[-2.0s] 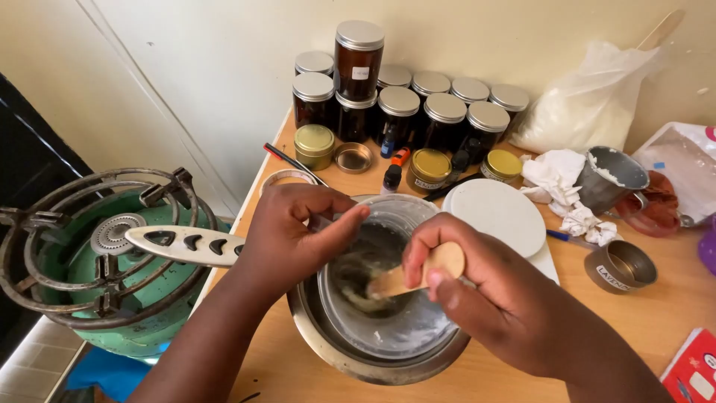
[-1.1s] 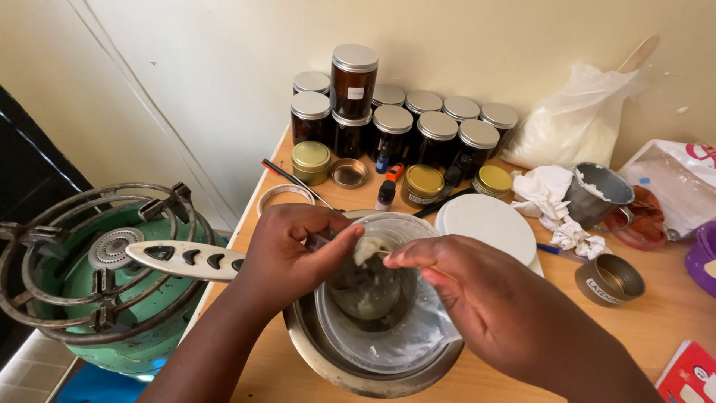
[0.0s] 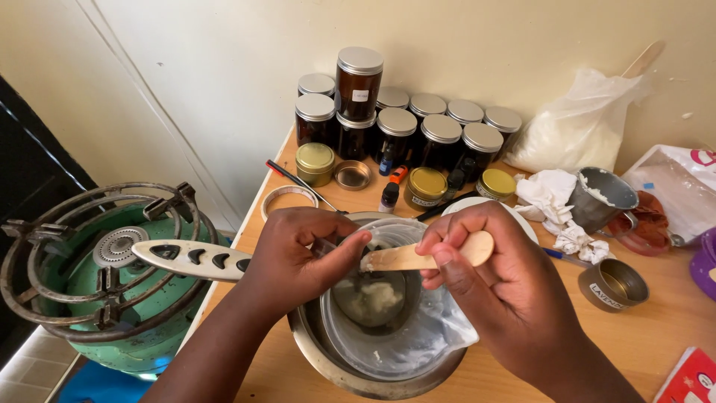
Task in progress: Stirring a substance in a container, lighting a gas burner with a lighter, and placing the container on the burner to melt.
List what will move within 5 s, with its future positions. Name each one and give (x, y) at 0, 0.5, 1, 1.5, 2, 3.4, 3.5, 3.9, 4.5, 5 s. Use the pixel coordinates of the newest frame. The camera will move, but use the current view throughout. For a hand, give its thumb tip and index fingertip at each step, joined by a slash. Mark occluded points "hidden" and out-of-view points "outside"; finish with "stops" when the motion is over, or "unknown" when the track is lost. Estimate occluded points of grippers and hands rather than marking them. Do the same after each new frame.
clear plastic measuring jug: (394, 302) (392, 303) (393, 302) (393, 303) (399, 298) (390, 272) (391, 274) (391, 278) stops
wooden stirring stick: (425, 255) (430, 279) (406, 260) (379, 256) (433, 276) (433, 257) (437, 257) (434, 257) (427, 261) (424, 249)
left hand: (368, 236)/(359, 252) (372, 241)/(365, 250) (370, 241)/(360, 250) (372, 242)/(365, 253) (373, 235)/(363, 248) (348, 202)/(338, 237) (349, 203)/(337, 239) (351, 208)/(336, 241) (356, 214)/(339, 242) (356, 214)/(333, 246)
right hand: (447, 255)/(445, 252) (446, 264)/(427, 275) (455, 299)/(434, 291) (424, 278)/(390, 267) (452, 250)/(424, 244) (437, 235)/(423, 209) (442, 235)/(430, 207) (434, 236)/(423, 207) (428, 242)/(419, 210) (444, 225)/(438, 205)

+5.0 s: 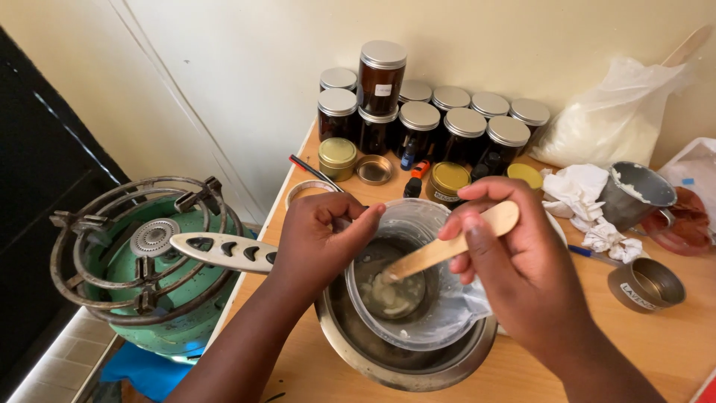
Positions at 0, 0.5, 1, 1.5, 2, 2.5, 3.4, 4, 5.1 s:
wooden stirring stick: (450, 244) (444, 275) (412, 261) (438, 256) (449, 259) (462, 254) stops
right hand: (471, 220)/(465, 200) (450, 262)/(437, 252) (435, 264)/(414, 253) (446, 268)/(422, 248) (457, 228)/(452, 228) (647, 125)/(654, 116) (588, 167)/(594, 138) (541, 213)/(539, 195) (578, 229)/(559, 225)

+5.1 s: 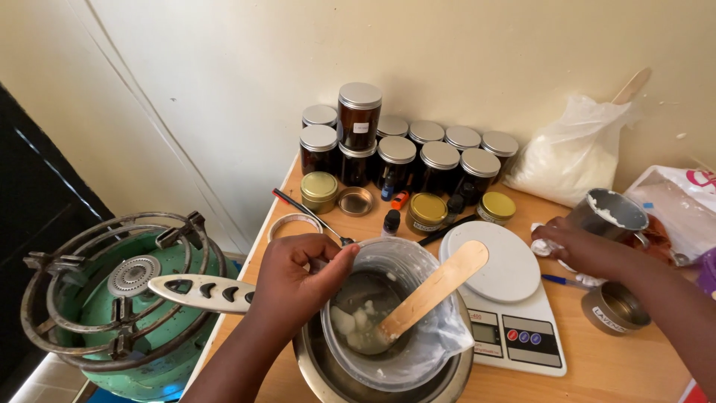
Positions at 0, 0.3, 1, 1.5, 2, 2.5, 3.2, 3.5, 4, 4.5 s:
crumpled white paper towels: (552, 243) (561, 229) (567, 249) (558, 249) (555, 251) (548, 215) (538, 243) (538, 240) (557, 225) (557, 228)
right hand: (552, 255)/(534, 250) (545, 222)/(543, 208) (566, 248)/(556, 227) (546, 267)/(553, 233) (555, 265)/(543, 260) (547, 210)/(547, 196) (549, 260)/(517, 233) (536, 263)/(518, 232) (549, 227)/(542, 194) (558, 215)/(548, 212)

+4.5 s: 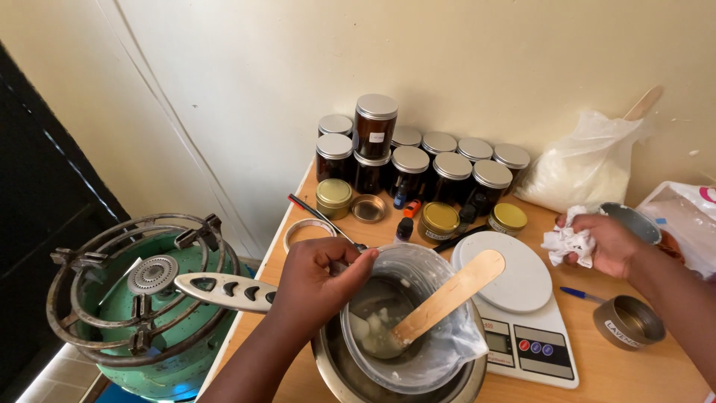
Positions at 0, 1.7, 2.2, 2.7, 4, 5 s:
wooden stirring stick: (449, 298) (449, 298) (449, 298) (449, 298) (479, 297) (464, 265)

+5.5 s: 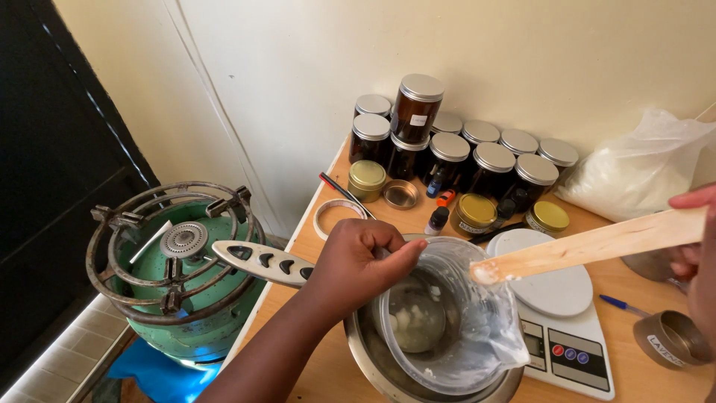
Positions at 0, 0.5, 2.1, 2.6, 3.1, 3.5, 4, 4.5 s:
clear plastic measuring jug: (447, 313) (451, 305) (445, 294) stops
wooden stirring stick: (599, 244) (607, 267) hidden (600, 264) (568, 281) (589, 284) (592, 269) (595, 258)
left hand: (424, 244)/(394, 274) (421, 236)/(396, 265) (413, 230)/(396, 258) (414, 232)/(386, 264) (422, 235)/(393, 269) (420, 235)/(392, 266) (417, 231)/(399, 261) (417, 233)/(389, 265)
right hand: (715, 199)/(676, 208) outside/(712, 208) unknown

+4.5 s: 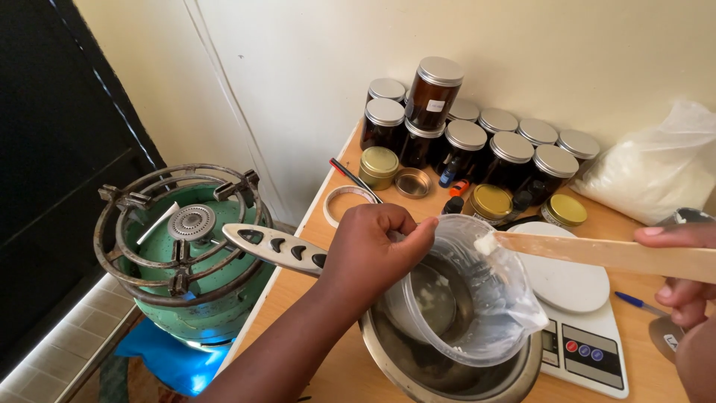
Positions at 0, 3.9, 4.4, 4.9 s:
wooden stirring stick: (610, 254) (603, 254) (584, 223) (610, 225)
right hand: (675, 309)/(645, 244) (673, 229)/(674, 194) (616, 197)/(620, 196) (668, 185)/(654, 189)

